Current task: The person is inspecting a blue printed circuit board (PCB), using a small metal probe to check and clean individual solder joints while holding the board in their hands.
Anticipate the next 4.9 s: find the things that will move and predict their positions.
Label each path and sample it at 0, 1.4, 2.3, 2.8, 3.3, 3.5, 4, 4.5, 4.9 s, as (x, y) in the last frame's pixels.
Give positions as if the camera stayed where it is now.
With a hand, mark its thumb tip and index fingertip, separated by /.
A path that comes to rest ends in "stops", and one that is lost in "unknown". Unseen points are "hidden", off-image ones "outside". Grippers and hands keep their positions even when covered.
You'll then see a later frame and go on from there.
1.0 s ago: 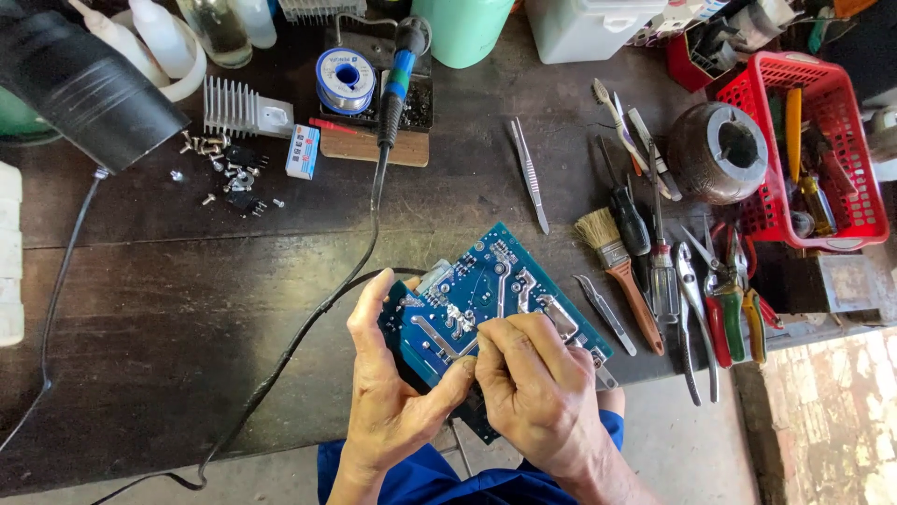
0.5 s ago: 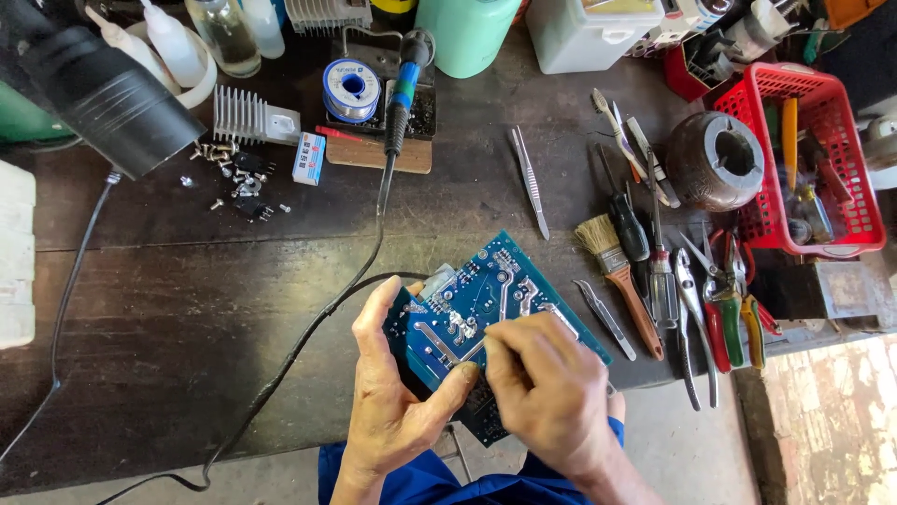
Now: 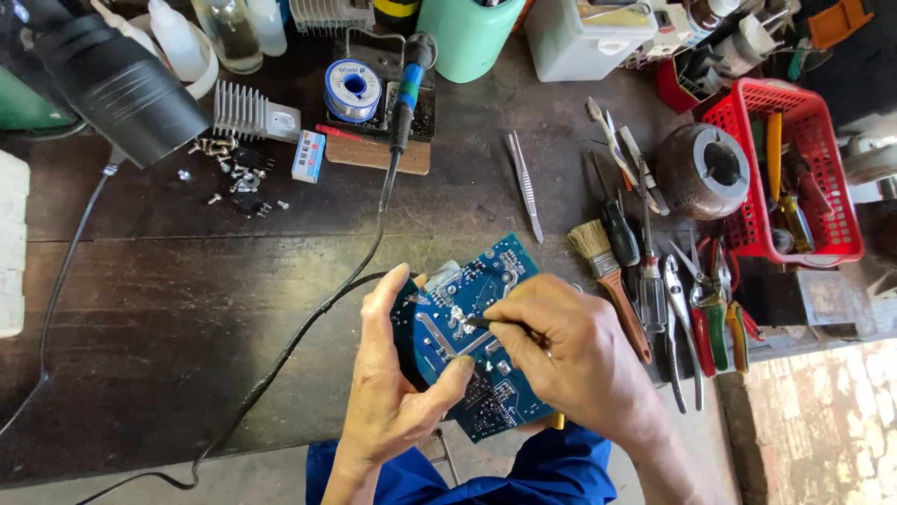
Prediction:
right hand: (492, 322)/(485, 318) (503, 311)/(489, 309) (501, 306)/(487, 309) (498, 309)/(486, 312) (501, 308)/(489, 310) (497, 307)/(487, 315) (496, 308)/(486, 311) (493, 321)/(474, 315) (490, 322)/(477, 322)

